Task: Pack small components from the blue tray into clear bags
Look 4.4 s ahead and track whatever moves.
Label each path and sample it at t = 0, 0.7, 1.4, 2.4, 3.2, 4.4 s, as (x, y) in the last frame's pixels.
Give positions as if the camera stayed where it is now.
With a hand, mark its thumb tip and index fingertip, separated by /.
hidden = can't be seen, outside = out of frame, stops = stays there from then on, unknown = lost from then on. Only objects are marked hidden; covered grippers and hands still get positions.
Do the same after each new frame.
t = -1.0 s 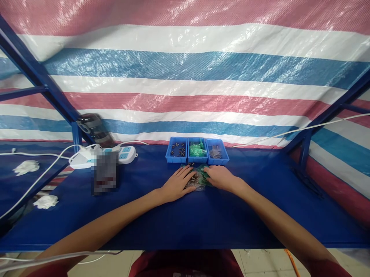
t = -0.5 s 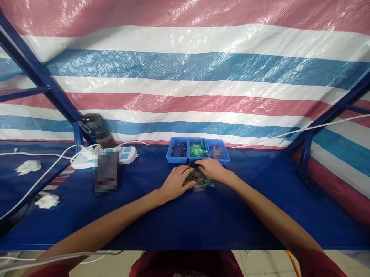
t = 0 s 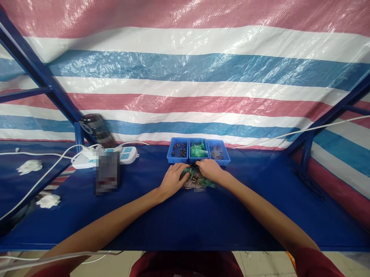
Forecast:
left hand: (188, 173)/(191, 168) (192, 164)/(195, 162) (195, 167)/(196, 165) (194, 166)/(195, 165) (192, 165)/(194, 164) (192, 166)/(192, 168)

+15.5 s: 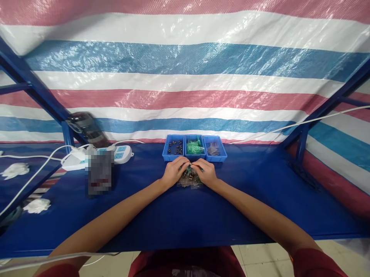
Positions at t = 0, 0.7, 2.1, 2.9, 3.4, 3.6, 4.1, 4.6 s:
right hand: (193, 166)/(191, 167) (193, 165)/(190, 165) (195, 164)/(193, 162) (195, 164)/(191, 161) (199, 162)/(191, 160) stops

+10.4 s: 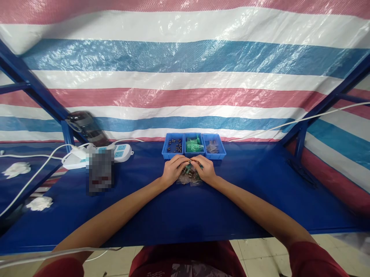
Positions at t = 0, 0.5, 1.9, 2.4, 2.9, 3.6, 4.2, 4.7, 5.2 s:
left hand: (187, 163)/(190, 161) (187, 164)/(189, 161) (185, 162)/(181, 169) (187, 161)/(188, 161) stops

